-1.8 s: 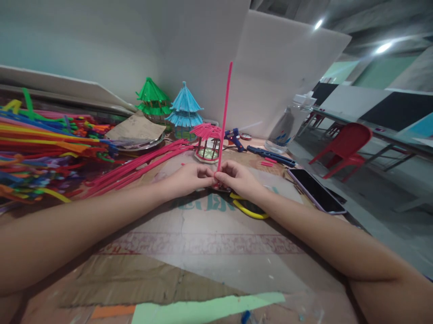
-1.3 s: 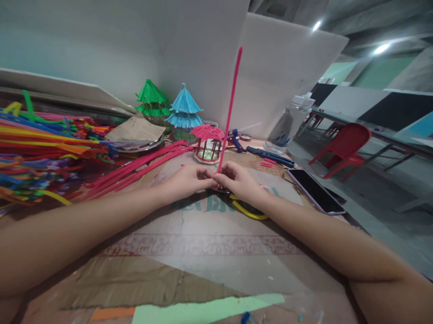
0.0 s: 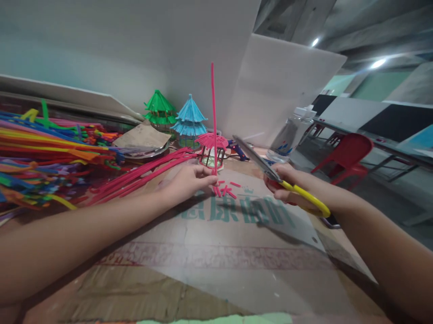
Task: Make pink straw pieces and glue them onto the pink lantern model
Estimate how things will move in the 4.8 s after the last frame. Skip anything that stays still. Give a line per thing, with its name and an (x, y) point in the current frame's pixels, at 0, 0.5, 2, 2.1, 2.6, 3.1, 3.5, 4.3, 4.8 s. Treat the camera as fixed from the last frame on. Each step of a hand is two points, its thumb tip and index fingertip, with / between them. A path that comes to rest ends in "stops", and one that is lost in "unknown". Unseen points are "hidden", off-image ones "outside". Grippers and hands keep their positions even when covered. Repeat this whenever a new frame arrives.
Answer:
long pink pipe-cleaner straw: (214, 121) (225, 118) (234, 137) (237, 131) (235, 136) (231, 148) (225, 178) (225, 178) (229, 170)
scissors with yellow and red handles: (279, 181) (263, 189) (262, 195) (262, 196) (262, 196) (263, 196) (273, 181) (246, 207) (245, 209)
short pink straw piece: (213, 175) (216, 176) (220, 185) (220, 186) (221, 186) (221, 185) (216, 180) (213, 173) (212, 170)
left hand: (220, 179)/(215, 182) (222, 183)/(217, 187) (224, 193)/(224, 194) (224, 193)/(223, 195) (225, 193)/(224, 196) (225, 193)/(225, 196) (222, 186)/(218, 190) (218, 172)/(214, 180) (218, 172)/(215, 177)
right hand: (271, 196)/(263, 185) (257, 199)/(255, 187) (261, 209)/(254, 198) (261, 210)/(255, 199) (260, 210)/(256, 200) (258, 210)/(257, 202) (263, 192)/(258, 187) (250, 187)/(249, 189) (235, 176)/(239, 180)

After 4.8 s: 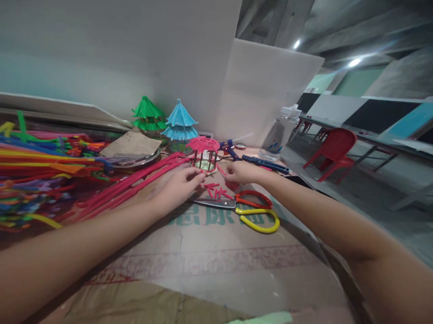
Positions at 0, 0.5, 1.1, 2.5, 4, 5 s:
long pink pipe-cleaner straw: (222, 172) (227, 141) (228, 148) (229, 151) (224, 145) (232, 147)
short pink straw piece: (205, 174) (210, 178) (212, 184) hidden hidden hidden
left hand: (211, 175)/(209, 180) (213, 183)/(215, 187) (214, 188)/(216, 193) (215, 188)/(215, 197) (217, 192)/(217, 197) (213, 189)/(216, 197)
right hand: (228, 178)/(233, 181) (218, 175)/(219, 175) (212, 183)/(213, 184) stops

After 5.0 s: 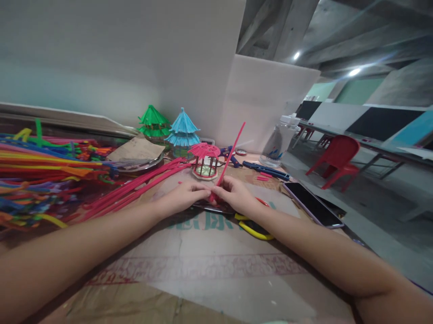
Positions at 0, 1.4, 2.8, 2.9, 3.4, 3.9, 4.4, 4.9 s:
left hand: (213, 194)/(215, 202) (216, 194)/(216, 202) (216, 194)/(216, 201) (217, 195)/(216, 201) (216, 196)/(215, 202) (214, 195)/(216, 199) (210, 191)/(215, 188) (213, 192)/(219, 193)
right hand: (210, 188)/(213, 190) (212, 188)/(213, 190) (211, 188)/(214, 190) (212, 187)/(213, 190) (211, 189)/(213, 190) (210, 190)/(215, 193) (224, 181)/(228, 185) (215, 188)/(217, 191)

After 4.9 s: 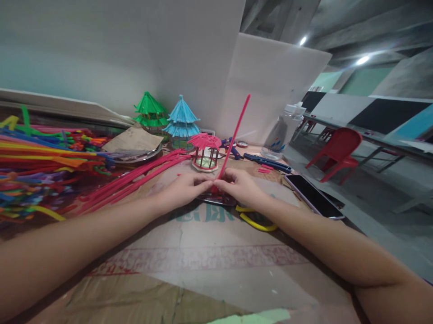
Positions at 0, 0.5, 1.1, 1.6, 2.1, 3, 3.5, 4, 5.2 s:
long pink pipe-cleaner straw: (233, 138) (233, 145) (238, 142) (228, 142) (225, 147) (224, 146) (220, 140) (211, 136) (233, 133)
scissors with yellow and red handles: (239, 208) (239, 208) (239, 208) (239, 208) (239, 208) (239, 208) (239, 206) (248, 202) (254, 192)
short pink straw piece: (214, 183) (212, 182) (211, 181) (212, 181) (211, 182) (212, 182) (211, 176) (207, 171) (215, 182)
left hand: (214, 184)/(219, 185) (216, 190)/(216, 197) (216, 187)/(216, 193) (216, 189)/(215, 196) (214, 188)/(214, 195) (217, 187)/(215, 195) (215, 182)/(217, 188) (213, 177)/(214, 185) (214, 188)/(217, 194)
right hand: (216, 180)/(218, 183) (213, 183)/(214, 184) (213, 182)/(214, 183) (214, 183)/(216, 185) (212, 183)/(216, 185) (222, 188)/(222, 189) (253, 211)/(234, 201) (256, 212)/(239, 196) (252, 208)/(244, 191)

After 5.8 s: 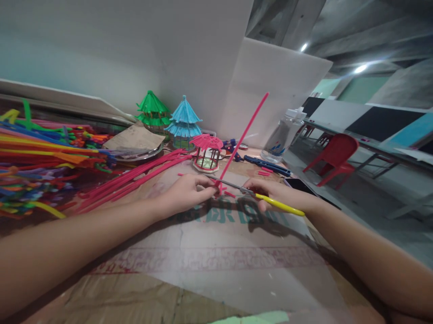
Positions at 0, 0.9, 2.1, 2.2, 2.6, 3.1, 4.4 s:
long pink pipe-cleaner straw: (242, 138) (232, 171) (232, 171) (232, 171) (237, 164) (238, 146) (228, 152)
scissors with yellow and red handles: (255, 195) (254, 190) (242, 213) stops
short pink straw piece: (217, 184) (217, 182) (210, 175) (211, 176) (211, 177) (212, 178) (214, 184)
left hand: (217, 189)/(218, 197) (217, 187)/(218, 196) (214, 179)/(213, 178) (214, 179)/(214, 180) (215, 180)/(215, 183) (214, 181)/(215, 181) (218, 190)/(216, 197)
right hand: (253, 211)/(244, 194) (250, 201)/(246, 191) (238, 192)/(227, 191) (236, 191)/(230, 194) (235, 183)/(230, 181) (220, 178)/(220, 172) (216, 181)/(218, 183)

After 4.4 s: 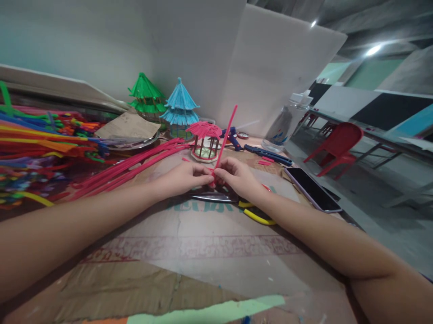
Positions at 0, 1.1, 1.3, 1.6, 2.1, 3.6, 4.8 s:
long pink pipe-cleaner straw: (227, 138) (228, 139) (228, 138) (227, 139) (226, 136) (225, 147) (227, 143)
right hand: (214, 170)/(217, 172) (214, 170)/(217, 171) (214, 170)/(217, 172) (214, 170)/(216, 172) (214, 172)/(216, 174) (213, 182)/(213, 185) (213, 178)/(216, 180)

